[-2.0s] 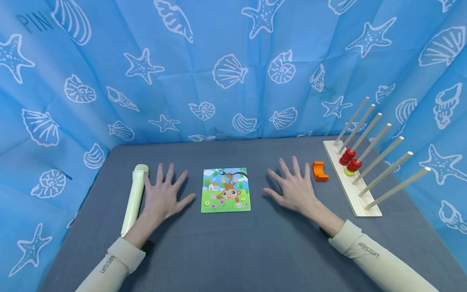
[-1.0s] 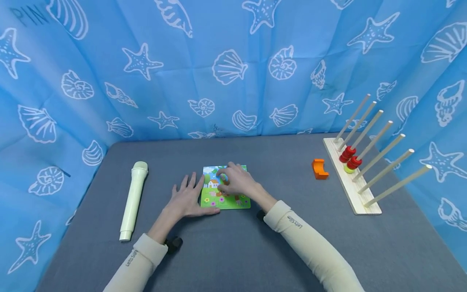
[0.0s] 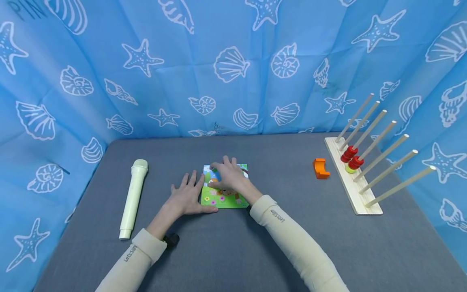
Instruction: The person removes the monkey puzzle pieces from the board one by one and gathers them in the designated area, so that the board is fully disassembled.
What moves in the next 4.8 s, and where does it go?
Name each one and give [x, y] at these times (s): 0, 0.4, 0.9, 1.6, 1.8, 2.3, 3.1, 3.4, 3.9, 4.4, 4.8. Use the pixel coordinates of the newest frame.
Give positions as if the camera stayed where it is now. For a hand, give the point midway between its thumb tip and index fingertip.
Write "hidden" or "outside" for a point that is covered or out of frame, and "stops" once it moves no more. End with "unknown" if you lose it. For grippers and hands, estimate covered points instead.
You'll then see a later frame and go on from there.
puzzle piece with cloud and leaves: [212, 172] [212, 172] [212, 172] [212, 172] [212, 172] [212, 172] [204, 176] [204, 176] [204, 175] [209, 172] [226, 164]
right hand: [213, 176] [212, 178] [210, 181] [207, 184] [206, 183] [207, 182] [205, 182] [207, 179] [210, 176] [213, 172] [228, 165]

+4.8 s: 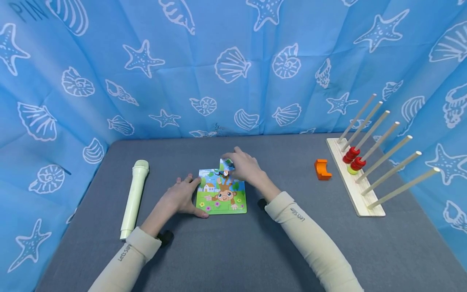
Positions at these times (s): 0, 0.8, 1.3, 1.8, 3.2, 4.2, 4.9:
puzzle piece with cloud and leaves: [227, 165] [252, 164] [252, 165] [251, 166] hidden [251, 166] [251, 166]
right hand: [229, 166] [256, 163] [257, 166] [257, 166] [240, 168] [219, 182] [216, 183]

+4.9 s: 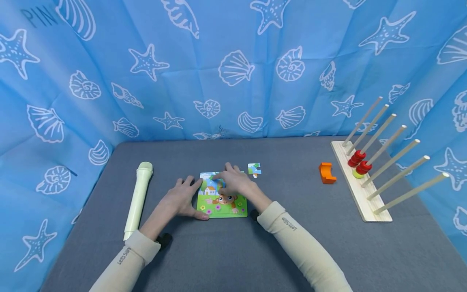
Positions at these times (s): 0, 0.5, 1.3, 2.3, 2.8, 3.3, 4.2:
puzzle piece with monkey legs: [221, 179] [221, 179] [220, 179] [221, 180] [221, 179] [221, 178] [250, 168]
right hand: [219, 186] [219, 185] [220, 182] [224, 180] [226, 181] [225, 179] [254, 169]

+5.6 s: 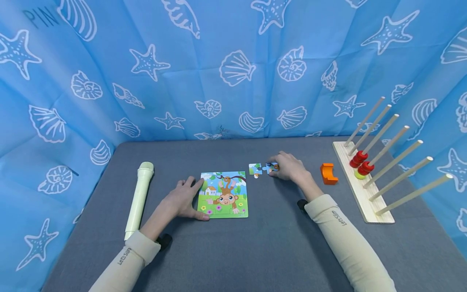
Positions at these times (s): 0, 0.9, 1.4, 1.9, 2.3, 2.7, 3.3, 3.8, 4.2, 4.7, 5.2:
right hand: [272, 168] [264, 168] [248, 175] [236, 185] [235, 188] [235, 189] [235, 189] [234, 184] [235, 183] [235, 182] [239, 180]

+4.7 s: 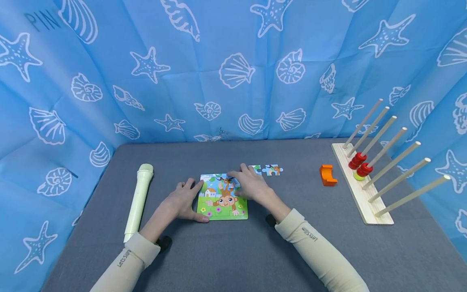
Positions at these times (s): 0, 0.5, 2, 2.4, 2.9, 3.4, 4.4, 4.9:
puzzle piece with curved branch: [234, 182] [234, 181] [276, 170] [291, 169] stops
right hand: [235, 184] [238, 181] [280, 169] [295, 167] [291, 169] [289, 168] [259, 166] [234, 174]

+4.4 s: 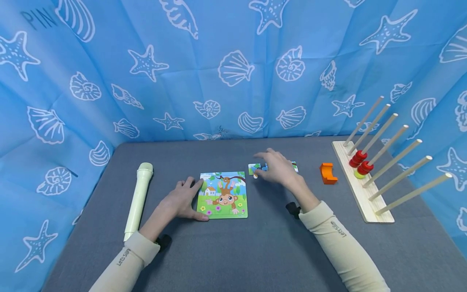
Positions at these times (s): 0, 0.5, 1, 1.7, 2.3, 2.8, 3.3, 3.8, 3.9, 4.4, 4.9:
puzzle piece with house: [209, 194] [209, 194] [209, 194] [209, 194] [207, 193] [207, 193] [207, 193] [208, 192] [209, 192] [218, 189] [238, 183]
right hand: [259, 164] [233, 173] [216, 186] [210, 197] [210, 196] [210, 196] [210, 196] [211, 196] [211, 195] [221, 191] [239, 188]

